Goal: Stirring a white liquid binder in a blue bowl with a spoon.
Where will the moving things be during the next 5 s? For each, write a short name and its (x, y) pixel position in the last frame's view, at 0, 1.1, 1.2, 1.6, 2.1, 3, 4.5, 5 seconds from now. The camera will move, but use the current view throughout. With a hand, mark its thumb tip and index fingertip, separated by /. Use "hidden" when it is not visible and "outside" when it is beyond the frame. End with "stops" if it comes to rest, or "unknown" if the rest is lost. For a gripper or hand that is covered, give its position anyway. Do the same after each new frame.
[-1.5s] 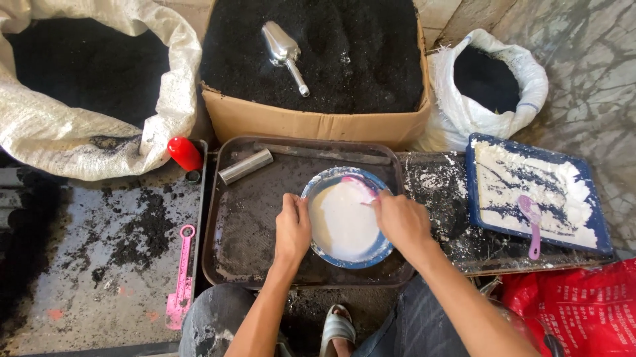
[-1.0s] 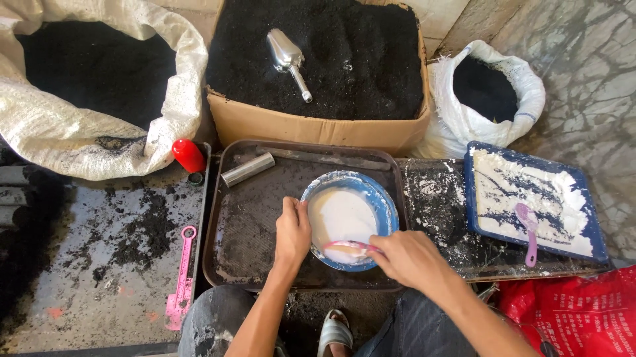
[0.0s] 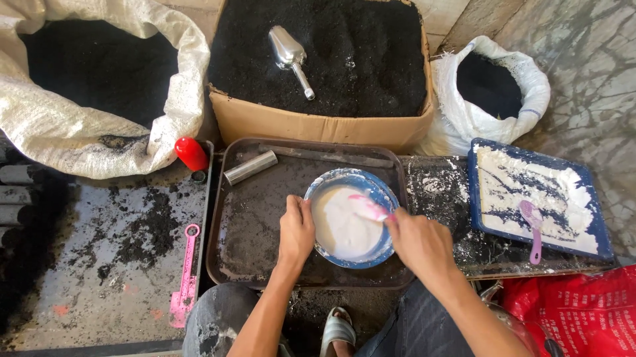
pink plastic spoon: (372, 209) (371, 217) (358, 226) (367, 207) (362, 235) (341, 225) (379, 197) (345, 233)
right hand: (387, 226)/(397, 233) (381, 233)/(391, 246) (372, 242)/(377, 255) (383, 221)/(387, 231) (383, 241)/(395, 254) (359, 233)/(365, 236) (389, 210)/(396, 218) (363, 245)/(369, 254)

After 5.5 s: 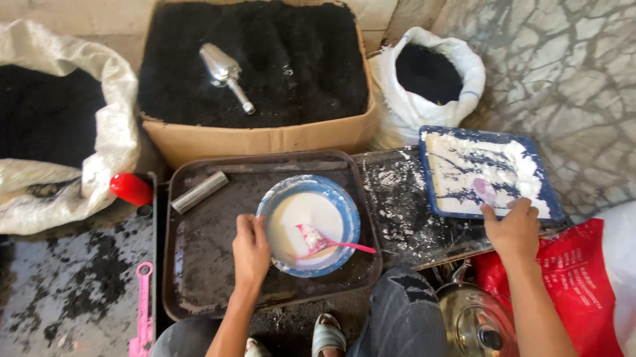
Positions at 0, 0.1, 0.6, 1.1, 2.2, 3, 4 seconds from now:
purple plastic spoon: (489, 198) (490, 202) (534, 205) (546, 198) (487, 154) (462, 155) (471, 151)
right hand: (483, 205)/(510, 208) (488, 208)/(514, 212) (536, 218)/(536, 218) (552, 211)/(550, 208) (493, 166)/(493, 160) (464, 166)/(462, 160) (488, 175)/(483, 162)

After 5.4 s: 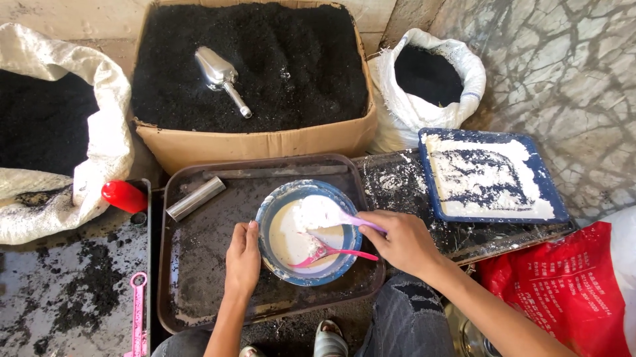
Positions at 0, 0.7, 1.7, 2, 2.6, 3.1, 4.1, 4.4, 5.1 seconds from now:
pink plastic spoon: (329, 252) (329, 252) (316, 256) (307, 257) (328, 205) (306, 240) (321, 211) (299, 249) (312, 205)
purple plastic spoon: (343, 217) (403, 196) (483, 209) stops
right hand: (361, 230)/(352, 215) (419, 213)/(414, 201) (328, 262)/(335, 247) (316, 254)/(331, 264) (340, 216)/(348, 215) (325, 254)/(326, 253) (330, 230)/(339, 228) (314, 265)/(316, 262) (321, 222)/(321, 222)

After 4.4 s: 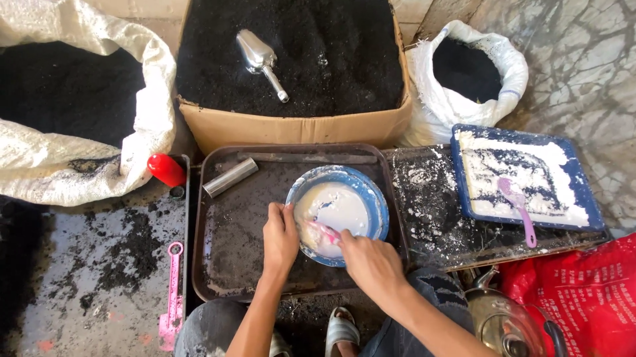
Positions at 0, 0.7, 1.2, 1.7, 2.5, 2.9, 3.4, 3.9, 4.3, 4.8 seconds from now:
pink plastic spoon: (327, 233) (342, 191) (332, 234) (351, 209) (342, 191) (341, 225) (346, 209) (334, 230) (342, 217) (350, 209)
right hand: (344, 249)/(345, 246) (353, 207)/(351, 208) (352, 240)/(352, 233) (364, 221)/(370, 217) (356, 216)/(354, 208) (371, 232)/(364, 229) (368, 227)/(367, 218) (346, 245)/(354, 237) (356, 234)/(367, 236) (366, 223)/(375, 224)

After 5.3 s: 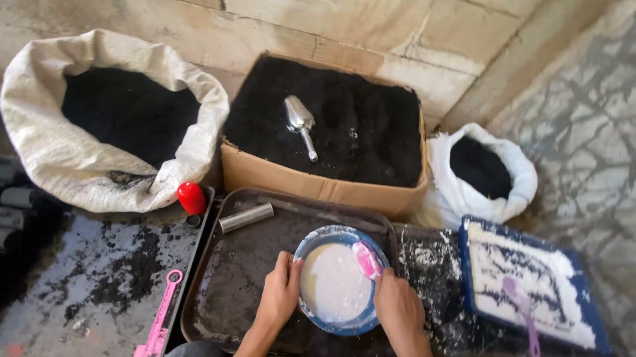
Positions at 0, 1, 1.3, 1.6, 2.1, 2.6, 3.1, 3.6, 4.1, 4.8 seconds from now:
pink plastic spoon: (369, 262) (364, 252) (330, 269) (337, 296) (344, 259) (353, 280) (328, 255) (356, 263) (348, 280) (360, 258)
right hand: (378, 277)/(384, 285) (383, 268)/(381, 267) (338, 278)/(343, 290) (355, 305)/(356, 298) (355, 280)/(356, 270) (376, 295)/(370, 291) (347, 272)/(344, 273) (376, 270)/(376, 272) (358, 298)/(365, 291) (380, 279)/(379, 285)

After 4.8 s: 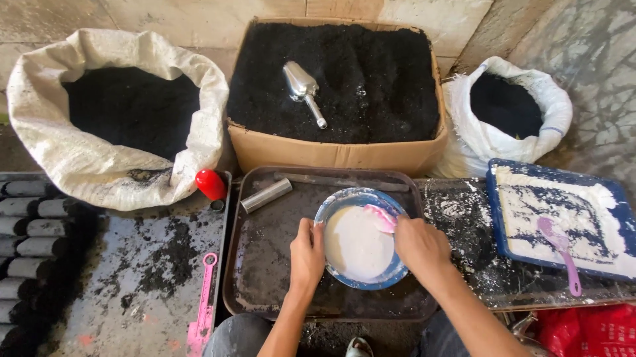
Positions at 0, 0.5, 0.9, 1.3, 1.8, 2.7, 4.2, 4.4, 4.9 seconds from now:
pink plastic spoon: (383, 218) (354, 253) (396, 221) (358, 222) (391, 221) (362, 254) (373, 226) (355, 243) (396, 218)
left hand: (319, 226)/(320, 235) (317, 224)/(316, 237) (320, 225)/(318, 239) (319, 228)/(313, 237) (318, 223)/(314, 237) (319, 224)/(317, 237) (335, 273)/(310, 253) (340, 269)/(307, 248) (339, 264)/(312, 239)
right hand: (404, 236)/(404, 242) (366, 266)/(377, 274) (423, 235)/(418, 245) (374, 238)/(375, 238) (409, 235)/(411, 248) (379, 264)/(382, 264) (392, 244)/(388, 241) (368, 253)/(373, 257) (420, 228)/(416, 235)

